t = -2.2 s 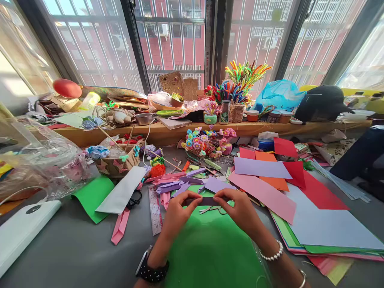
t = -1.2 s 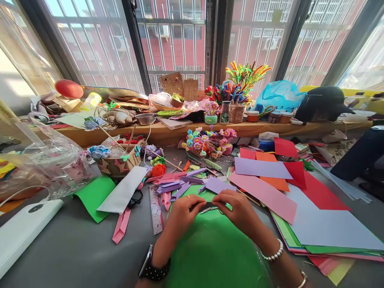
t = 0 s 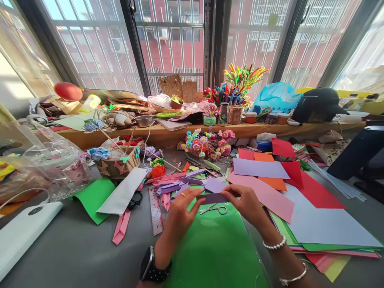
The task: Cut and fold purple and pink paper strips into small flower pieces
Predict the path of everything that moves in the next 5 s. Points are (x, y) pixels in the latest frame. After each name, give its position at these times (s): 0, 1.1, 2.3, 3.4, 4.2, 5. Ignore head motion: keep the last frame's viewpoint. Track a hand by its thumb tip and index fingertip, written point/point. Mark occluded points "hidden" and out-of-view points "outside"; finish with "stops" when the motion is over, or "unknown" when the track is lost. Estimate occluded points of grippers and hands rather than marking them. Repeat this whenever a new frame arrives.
purple paper strip: (212, 198) (213, 205) (209, 217) (210, 222) (208, 223) (204, 186)
left hand: (202, 199)/(203, 191) (208, 201)/(212, 191) (206, 197)/(200, 210) (213, 204)/(211, 215) (213, 205)/(208, 217) (210, 201)/(211, 200)
right hand: (223, 192)/(222, 196) (218, 191)/(214, 193) (214, 202)/(206, 196) (213, 196)/(213, 203) (212, 200)/(217, 209) (218, 190)/(219, 194)

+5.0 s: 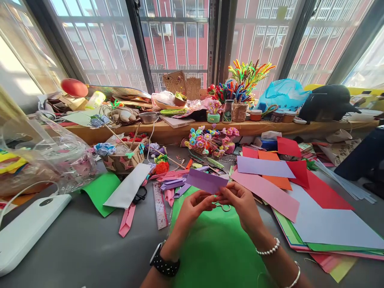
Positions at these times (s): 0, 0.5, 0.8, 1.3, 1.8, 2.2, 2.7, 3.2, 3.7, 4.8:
purple paper strip: (208, 182) (204, 184) (205, 184) (210, 188) (216, 190) (219, 191) (222, 190) (209, 180) (214, 184) (211, 181)
left hand: (214, 198)/(214, 196) (209, 195)/(210, 198) (210, 196)/(209, 201) (212, 197)/(214, 204) (215, 201)/(213, 211) (211, 198)/(211, 202) (212, 196)/(213, 204) (210, 195)/(208, 201) (213, 198)/(212, 199) (212, 196)/(206, 192)
right hand: (222, 187)/(222, 191) (218, 192)/(221, 200) (209, 201)/(213, 211) (214, 194)/(218, 206) (213, 198)/(214, 197) (213, 194)/(210, 198) (213, 195)/(212, 198) (227, 186)/(226, 182) (219, 200)/(212, 197) (214, 197)/(214, 201)

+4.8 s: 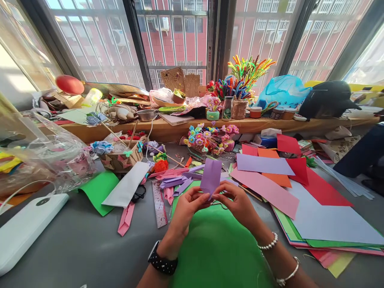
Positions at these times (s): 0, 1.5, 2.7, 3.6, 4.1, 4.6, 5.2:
left hand: (211, 195)/(206, 190) (214, 199)/(205, 188) (208, 193)/(198, 185) (212, 194)/(200, 184) (212, 196)/(202, 185) (213, 196)/(203, 186) (214, 197)/(205, 187)
right hand: (214, 195)/(214, 199) (212, 194)/(216, 185) (224, 184)/(221, 189) (214, 192)/(214, 196) (213, 194)/(214, 178) (212, 192)/(210, 197) (213, 190)/(210, 198)

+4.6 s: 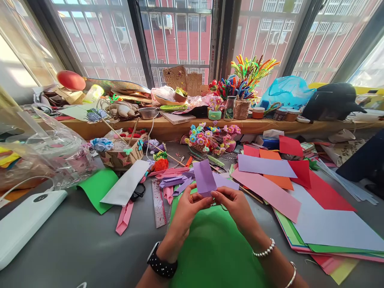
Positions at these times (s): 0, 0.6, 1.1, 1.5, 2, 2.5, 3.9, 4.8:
purple paper strip: (205, 178) (204, 181) (203, 183) (202, 185) (204, 185) (210, 187) (215, 182) (213, 181)
left hand: (213, 197)/(203, 186) (214, 199)/(205, 188) (216, 201)/(208, 190) (217, 201)/(209, 191) (219, 203)/(211, 192) (221, 209)/(214, 195) (215, 202)/(202, 187) (214, 199)/(198, 192)
right hand: (212, 194)/(210, 198) (213, 192)/(211, 199) (212, 193)/(211, 200) (212, 193)/(212, 201) (216, 190)/(216, 203) (209, 199)/(207, 203) (214, 196)/(213, 200) (215, 193)/(219, 201)

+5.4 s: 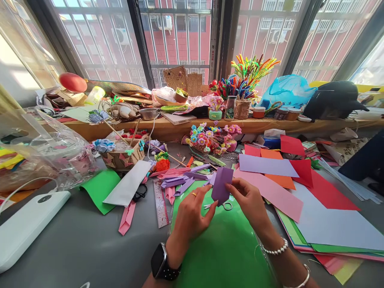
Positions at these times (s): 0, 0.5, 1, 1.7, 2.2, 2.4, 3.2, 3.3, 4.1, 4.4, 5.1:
purple paper strip: (221, 186) (221, 188) (219, 189) (223, 191) (225, 191) (226, 189) (212, 208) (213, 209) (211, 205) (210, 205) (213, 211)
left hand: (214, 204)/(214, 188) (200, 197)/(202, 176) (202, 198)/(194, 174) (199, 202)/(200, 182) (201, 206)/(218, 192) (201, 199)/(208, 180) (210, 196)/(213, 200) (211, 196)/(213, 202) (210, 193)/(210, 195) (212, 194)/(212, 191) (217, 199)/(210, 187)
right hand: (227, 184)/(225, 186) (225, 185)/(224, 188) (225, 186)/(222, 189) (225, 185)/(223, 188) (227, 184)/(225, 186) (228, 183)/(227, 184) (221, 194)/(217, 191) (221, 196)/(215, 192) (221, 200)/(207, 186) (220, 194)/(212, 185) (215, 192)/(215, 199)

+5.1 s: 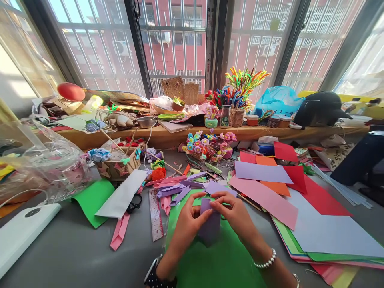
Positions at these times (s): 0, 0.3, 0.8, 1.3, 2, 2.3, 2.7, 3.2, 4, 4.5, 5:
purple paper strip: (209, 222) (211, 227) (208, 224) (208, 228) (205, 222) (205, 226) (206, 227) (206, 221) (205, 193) stops
left hand: (213, 209)/(207, 196) (213, 212)/(207, 195) (211, 209)/(203, 195) (214, 215)/(207, 200) (207, 206)/(199, 193) (206, 204)/(196, 191) (205, 203)/(195, 192) (210, 209)/(200, 194) (209, 205)/(197, 192) (200, 199)/(187, 188) (201, 200)/(189, 188)
right hand: (211, 202)/(211, 209) (211, 205)/(210, 208) (213, 202)/(213, 209) (211, 204)/(213, 213) (210, 203)/(215, 217) (208, 208)/(212, 219) (209, 207)/(213, 217) (211, 206)/(217, 216) (214, 198)/(219, 205) (211, 206)/(208, 210) (212, 208)/(205, 208)

